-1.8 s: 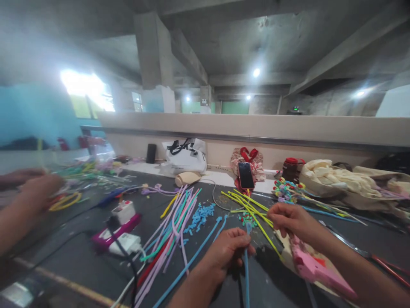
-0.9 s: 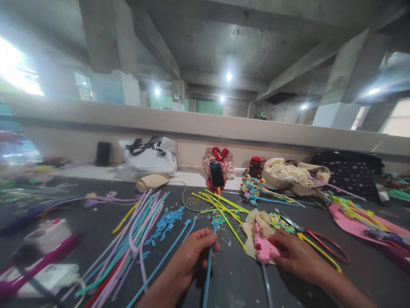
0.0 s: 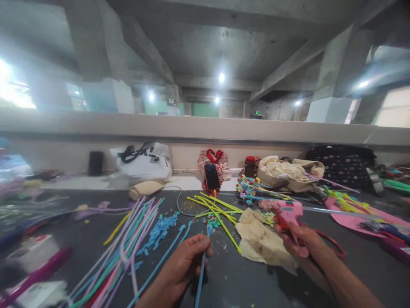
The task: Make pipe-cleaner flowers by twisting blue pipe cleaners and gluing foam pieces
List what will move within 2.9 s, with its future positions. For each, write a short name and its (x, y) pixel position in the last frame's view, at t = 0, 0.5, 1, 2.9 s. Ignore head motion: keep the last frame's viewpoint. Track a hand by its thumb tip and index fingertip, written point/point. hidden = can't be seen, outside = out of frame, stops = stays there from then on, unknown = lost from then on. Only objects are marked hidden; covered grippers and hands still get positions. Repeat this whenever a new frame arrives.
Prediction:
pink hot glue gun: (288, 216) (252, 241) (250, 245) (250, 244)
right hand: (287, 223)/(273, 225) (251, 246)/(242, 265) (245, 253)/(244, 279) (248, 255)/(250, 278)

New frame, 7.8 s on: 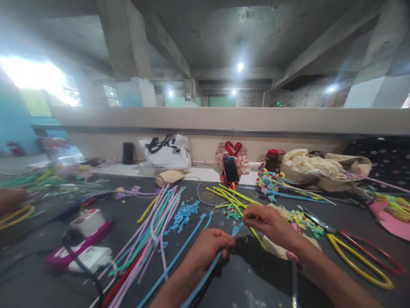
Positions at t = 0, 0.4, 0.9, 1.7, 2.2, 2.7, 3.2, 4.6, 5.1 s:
blue pipe-cleaner flower: (213, 265) (209, 271) (209, 270) (217, 257) (222, 259) (222, 256) (222, 254) (238, 249) (238, 247)
left hand: (234, 241)/(230, 247) (235, 246)/(234, 252) (234, 246)/(234, 251) (235, 230)/(232, 239) (237, 235)/(237, 243) (240, 232)/(238, 243) (235, 231)/(234, 237) (217, 220)/(218, 214) (214, 215)/(220, 213)
right hand: (245, 223)/(246, 227) (242, 233)/(244, 236) (242, 234)/(243, 239) (238, 229)/(233, 215) (238, 233)/(233, 223) (239, 230)/(235, 224) (240, 238)/(234, 209) (232, 244)/(230, 250) (235, 245)/(232, 249)

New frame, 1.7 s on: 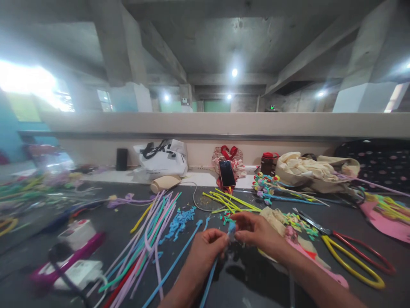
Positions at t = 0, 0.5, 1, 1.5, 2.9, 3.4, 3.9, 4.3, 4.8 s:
blue pipe-cleaner flower: (214, 265) (218, 266) (218, 264) (218, 261) (235, 255) (235, 253) (226, 247) (212, 260) (214, 269)
left hand: (231, 236)/(228, 246) (233, 241)/(234, 249) (236, 238)/(234, 249) (231, 237)/(231, 243) (213, 226)/(214, 220) (210, 222)/(216, 219) (227, 236)/(225, 241) (226, 236)/(219, 245) (232, 250)/(227, 257)
right hand: (235, 235)/(230, 221) (234, 239)/(229, 229) (235, 236)/(232, 230) (236, 245)/(230, 215) (229, 250)/(227, 257) (232, 252)/(228, 256) (227, 246)/(224, 261) (234, 226)/(232, 231) (237, 240)/(229, 230)

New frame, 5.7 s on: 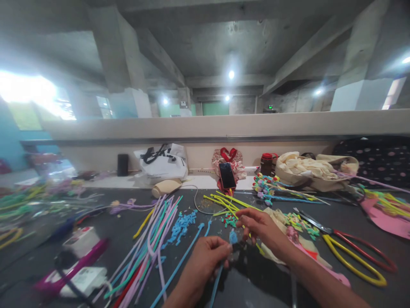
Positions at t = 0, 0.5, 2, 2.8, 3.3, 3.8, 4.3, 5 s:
blue pipe-cleaner flower: (220, 270) (227, 272) (228, 249) (228, 249) (228, 249) (228, 249) (228, 249) hidden
black smartphone: (227, 175) (227, 175) (227, 175) (227, 176) (226, 176) (223, 181) (207, 185) (197, 201)
left hand: (233, 244)/(230, 255) (234, 258)/(234, 250) (182, 216)/(196, 203) (207, 210)/(208, 208) (209, 211)/(212, 213) (211, 213)/(213, 216) (192, 203)/(192, 200) (182, 203)/(185, 197)
right hand: (241, 219)/(236, 217) (246, 217)/(245, 219) (167, 276)/(168, 222) (230, 175)/(231, 174) (229, 173)/(230, 171) (228, 179)/(225, 174) (214, 183)/(209, 177) (205, 199)/(199, 190)

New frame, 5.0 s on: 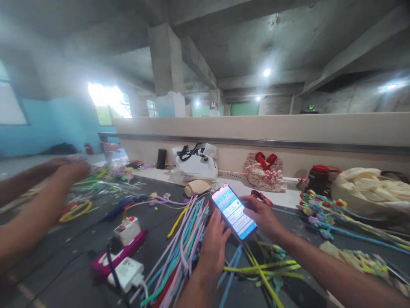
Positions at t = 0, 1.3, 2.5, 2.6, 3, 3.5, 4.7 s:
black smartphone: (234, 212) (242, 215) (245, 216) (245, 216) (245, 216) (247, 215) (262, 186)
left hand: (219, 211)/(220, 204) (229, 214)/(228, 207) (230, 213)/(228, 206) (231, 213)/(228, 206) (231, 212)/(227, 206) (229, 212)/(226, 206) (236, 215)/(228, 208)
right hand: (244, 212)/(237, 200) (249, 212)/(244, 204) (252, 214)/(246, 204) (252, 214)/(246, 204) (253, 214)/(248, 204) (255, 216)/(249, 205) (266, 191)/(263, 186)

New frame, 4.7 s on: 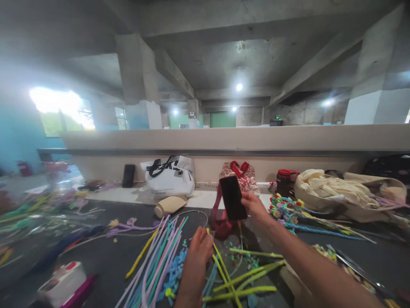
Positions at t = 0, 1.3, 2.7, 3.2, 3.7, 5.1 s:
black smartphone: (233, 198) (237, 187) (235, 181) (236, 184) (237, 188) (234, 192)
white charging cable: (202, 213) (202, 213) (204, 218) (205, 214) (201, 215) (172, 231)
left hand: (209, 234)/(203, 227) (220, 241)/(219, 238) (217, 230)/(218, 237) (205, 226)/(204, 225) (202, 225)/(203, 222) (141, 229)/(151, 216)
right hand: (238, 202)/(236, 197) (239, 184)/(238, 183) (239, 179)/(237, 177) unknown

